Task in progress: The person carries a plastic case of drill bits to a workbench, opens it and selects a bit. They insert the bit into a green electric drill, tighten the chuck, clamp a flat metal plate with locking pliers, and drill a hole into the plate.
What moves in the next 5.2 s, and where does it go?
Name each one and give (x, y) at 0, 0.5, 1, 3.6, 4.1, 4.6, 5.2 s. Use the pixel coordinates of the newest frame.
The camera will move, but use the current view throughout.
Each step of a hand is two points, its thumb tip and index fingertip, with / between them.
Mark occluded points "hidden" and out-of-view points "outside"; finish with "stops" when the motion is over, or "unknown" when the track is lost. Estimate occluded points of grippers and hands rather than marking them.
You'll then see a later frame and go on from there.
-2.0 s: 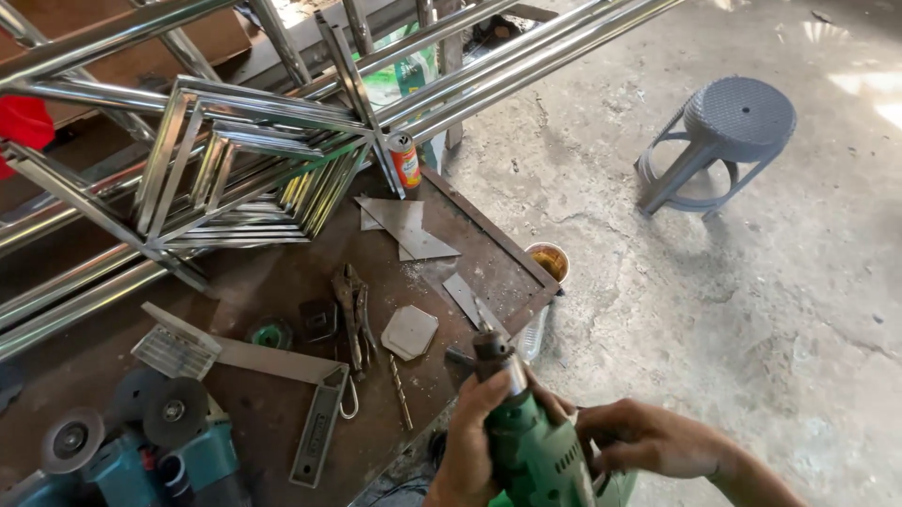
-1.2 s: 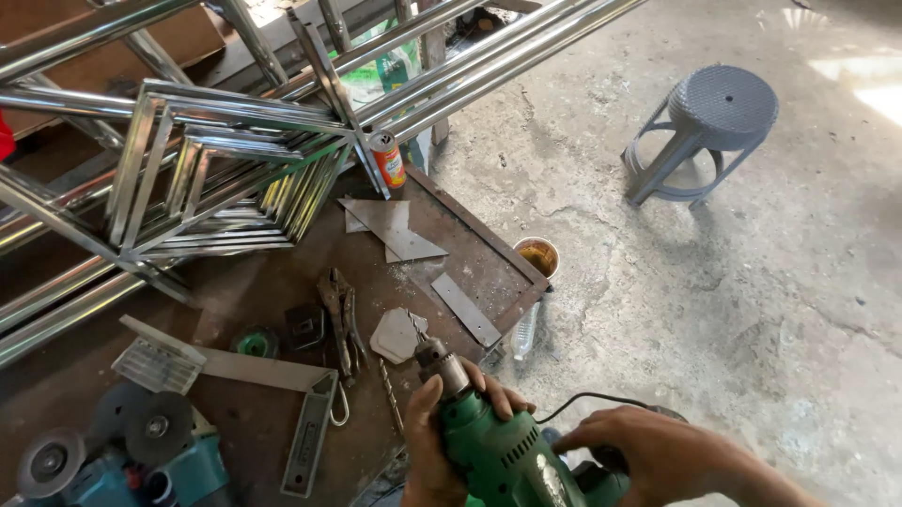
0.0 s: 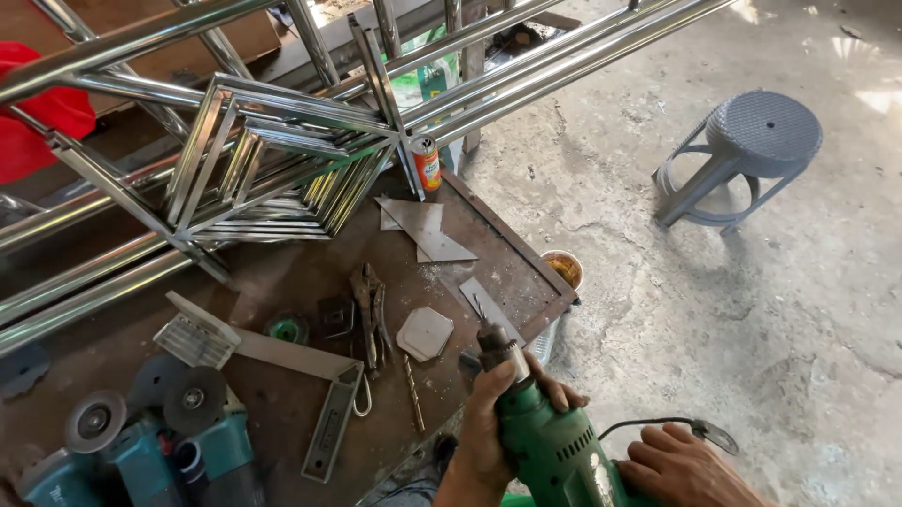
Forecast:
green electric drill: (552, 448) (581, 444) (566, 451) hidden hidden (608, 455) (579, 449)
large twist drill bit: (413, 393) (413, 393) (413, 393) (569, 271) (607, 288) (581, 298) (520, 285)
small thin drill bit: (479, 307) (534, 318) (490, 333) hidden hidden hidden hidden
left hand: (505, 365)/(538, 369) (579, 390)/(575, 350) (470, 308)/(512, 340) (559, 278)/(568, 271) (588, 319)/(608, 304) (641, 401)/(613, 347) (570, 358)/(551, 325)
right hand: (634, 488)/(622, 469) (619, 505)/(570, 412) (617, 475)/(588, 464) unknown

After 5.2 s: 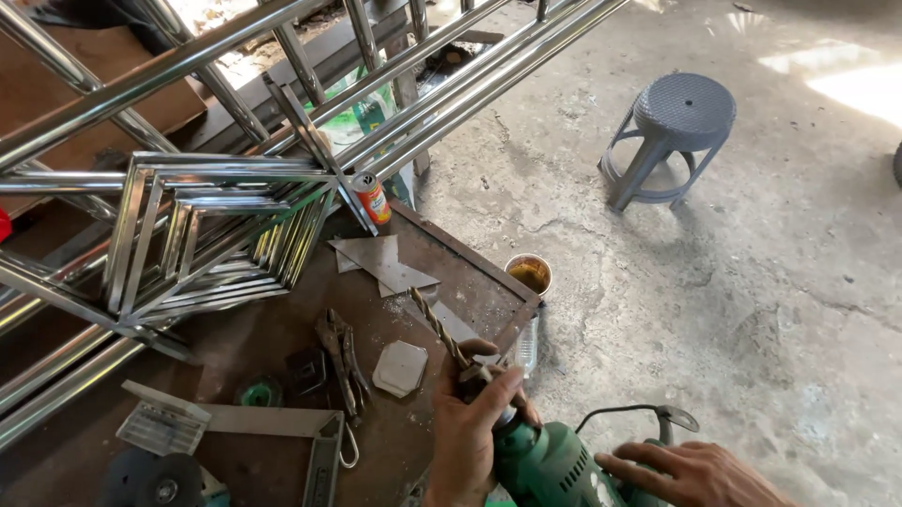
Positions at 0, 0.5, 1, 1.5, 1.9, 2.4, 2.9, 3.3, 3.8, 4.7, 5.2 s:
green electric drill: (552, 465) (565, 462) (574, 462) (577, 467) (575, 467) (581, 466) (584, 466) (589, 469) (593, 473) (597, 477) (578, 476)
large twist drill bit: (438, 328) (464, 325) (476, 323) (481, 330) (498, 316) (520, 313) (527, 316) (535, 314) (546, 323) (546, 316) (518, 316)
drill chuck key: hidden hidden hidden hidden (704, 410) (576, 404) (594, 406) (578, 407) (598, 426) (600, 410) (608, 405)
left hand: (518, 380)/(496, 350) (552, 394)/(525, 355) (561, 391)/(532, 347) (567, 409)/(536, 351) (527, 366)/(544, 363) (541, 370)/(554, 390) (537, 369)/(577, 391) (553, 370)/(583, 391) (588, 388)/(591, 400) (571, 372)/(586, 397) (511, 363)/(573, 385)
right hand: (641, 502)/(600, 455) (634, 483)/(599, 452) (644, 486)/(618, 474) (666, 485)/(637, 477) (723, 422)/(680, 400) (605, 444)/(594, 427) (608, 434)/(591, 400) (605, 439)/(583, 416) (583, 464)/(591, 433) (614, 419)/(595, 403) (617, 393)/(607, 393)

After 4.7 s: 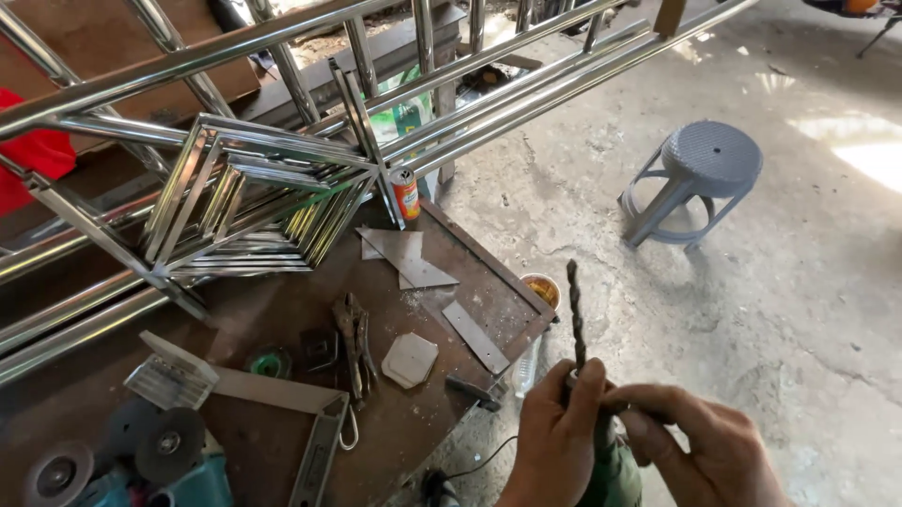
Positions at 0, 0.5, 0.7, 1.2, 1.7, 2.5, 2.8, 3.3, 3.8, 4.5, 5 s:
green electric drill: (610, 476) (593, 472) (592, 473) (611, 472) (599, 450) (628, 473) (629, 479) (612, 465) (616, 470) (624, 469) (615, 474)
large twist drill bit: (576, 315) (549, 311) (552, 308) (564, 316) (590, 316) (628, 329) (631, 310) (599, 306) (613, 310) stops
drill chuck key: (620, 411) (627, 409) (621, 412) (618, 406) (628, 420) (644, 445) (665, 418) (670, 412) (663, 437) (665, 427) (655, 426)
left hand: (595, 371)/(606, 399) (539, 354)/(596, 385) (547, 359)/(593, 390) (592, 376)/(610, 394) (594, 376)/(626, 385) (629, 385)/(637, 420) (637, 367)/(655, 406) (586, 350)/(623, 375) (588, 353)/(637, 395) (644, 388)/(640, 407) (637, 379)/(642, 392)
right hand: (634, 421)/(616, 404) (638, 398)/(628, 398) (629, 399)/(622, 399) (614, 448)/(603, 390) (611, 468)/(635, 418) (626, 483)/(663, 439) (637, 448)/(658, 438) (662, 420)/(672, 441) (666, 419)/(671, 443) (657, 462)/(653, 422) (647, 459)/(670, 410)

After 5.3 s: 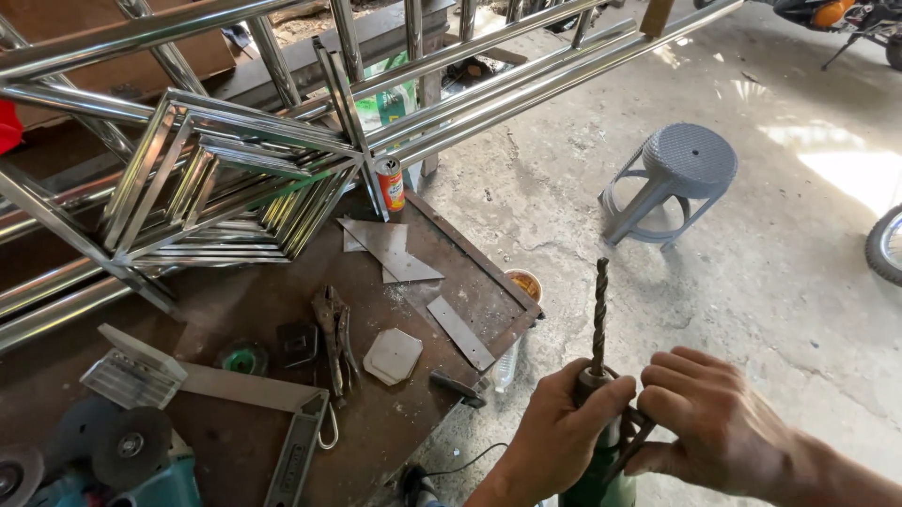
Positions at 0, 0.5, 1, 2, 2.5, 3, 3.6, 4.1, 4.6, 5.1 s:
green electric drill: (599, 476) (593, 483) (605, 497) (599, 484) (507, 476) (395, 494) (430, 491) (412, 486) (487, 471) (530, 475)
large twist drill bit: (599, 315) (573, 322) (637, 320) (643, 309) (457, 312) (280, 380) (325, 365) (291, 377) (389, 335) (439, 327)
drill chuck key: (634, 431) (612, 435) hidden hidden (571, 326) (531, 384) (434, 343) (494, 325) (591, 433) (597, 445)
left hand: (625, 387)/(623, 404) (605, 392)/(599, 412) (597, 348)/(649, 410) (635, 398)/(648, 412) (458, 343)/(501, 388) (277, 410)/(339, 422) (324, 396)/(383, 416) (293, 402)/(352, 417) (389, 356)/(439, 391) (439, 351)/(489, 379)
right hand: (616, 464)/(646, 425) (596, 469)/(592, 428) outside/(555, 494) (582, 395)/(613, 400) (532, 272)/(542, 278) (512, 334)/(532, 349) (430, 362)/(420, 325) (492, 328)/(482, 332) (595, 420)/(589, 430) (574, 432)/(578, 414)

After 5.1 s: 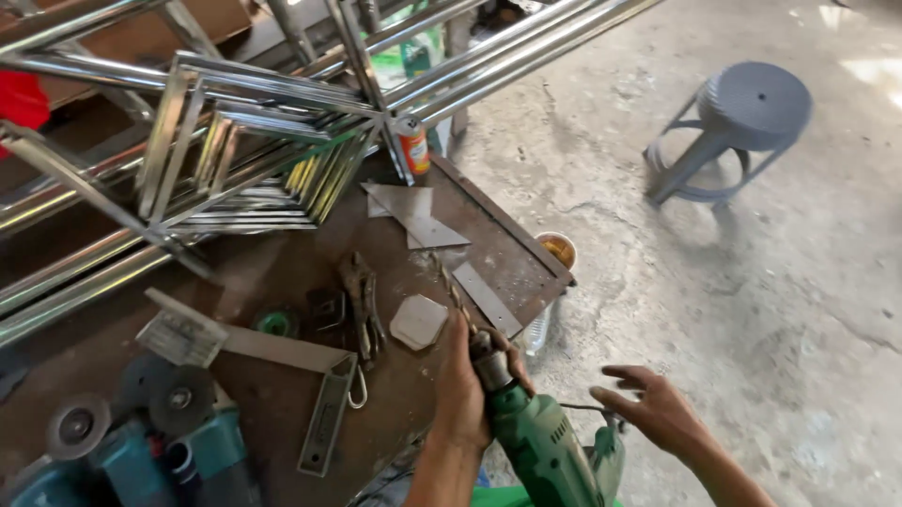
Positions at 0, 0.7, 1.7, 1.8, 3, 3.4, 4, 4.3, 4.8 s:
green electric drill: (543, 444) (590, 320) (504, 260) (500, 259) (509, 247) stops
large twist drill bit: (454, 293) (499, 216) (422, 209) (418, 209) (411, 204) stops
drill chuck key: (615, 415) (707, 305) (610, 213) (609, 207) (588, 210) stops
locking pliers: (361, 304) (361, 304) (361, 304) (361, 304) (422, 298) (443, 279) (394, 310) (404, 350) (462, 352)
flat rectangular metal plate: (488, 299) (488, 299) (488, 299) (488, 299) (488, 299) (488, 299) (479, 293) (466, 294) (470, 284)
left hand: (453, 319)/(504, 347) (474, 361)/(462, 398) (394, 404)/(377, 448) (391, 377)/(368, 414) (461, 306)/(457, 299) (477, 281)/(470, 268) (451, 358)/(460, 318) (433, 406)/(429, 371) (464, 416)/(465, 362)
right hand: (594, 395)/(599, 376) (563, 333)/(592, 300) (489, 281)/(515, 253) (487, 282)/(511, 253) (487, 279)/(483, 266) (527, 325)/(529, 319) (494, 329)/(509, 304) (492, 319)/(504, 313) (503, 296)/(506, 310)

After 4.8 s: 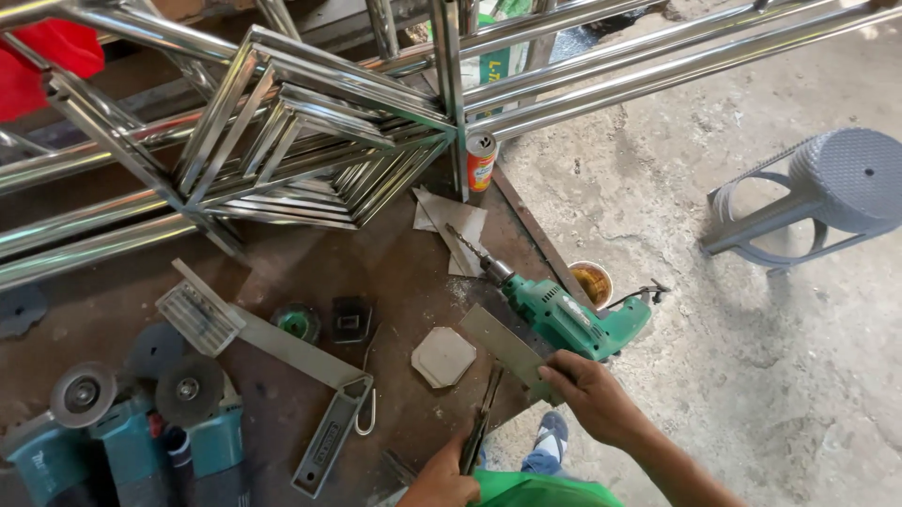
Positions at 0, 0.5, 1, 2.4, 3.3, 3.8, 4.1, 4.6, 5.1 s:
green electric drill: (564, 317) (564, 317) (564, 317) (564, 317) (564, 317) (553, 313) (563, 307) (786, 329) (797, 384)
large twist drill bit: (465, 241) (465, 241) (465, 241) (465, 241) (465, 241) (462, 236) (476, 231) (633, 240) (642, 301)
locking pliers: (482, 415) (508, 409) (506, 409) (509, 345) (477, 351) (446, 364) (444, 386) (553, 399) (595, 402)
flat rectangular metal plate: (510, 352) (528, 358) (532, 358) (497, 270) (454, 287) (448, 317) (454, 342) (577, 364) (613, 367)
left hand: (469, 488)/(481, 419) (494, 473)/(498, 402) (507, 455)/(495, 435) (540, 394)/(543, 361) (511, 366)/(525, 397) (470, 393)/(464, 406) (457, 419)/(441, 426) (559, 432)/(538, 426) (605, 416)/(581, 443)
right hand: (543, 373)/(541, 386) (561, 375)/(564, 393) (569, 374)/(566, 390) (584, 420)/(556, 435) (537, 466)/(548, 455) (568, 343)/(566, 292) (581, 353)/(576, 292) (810, 374)/(797, 314) (839, 453)/(823, 366)

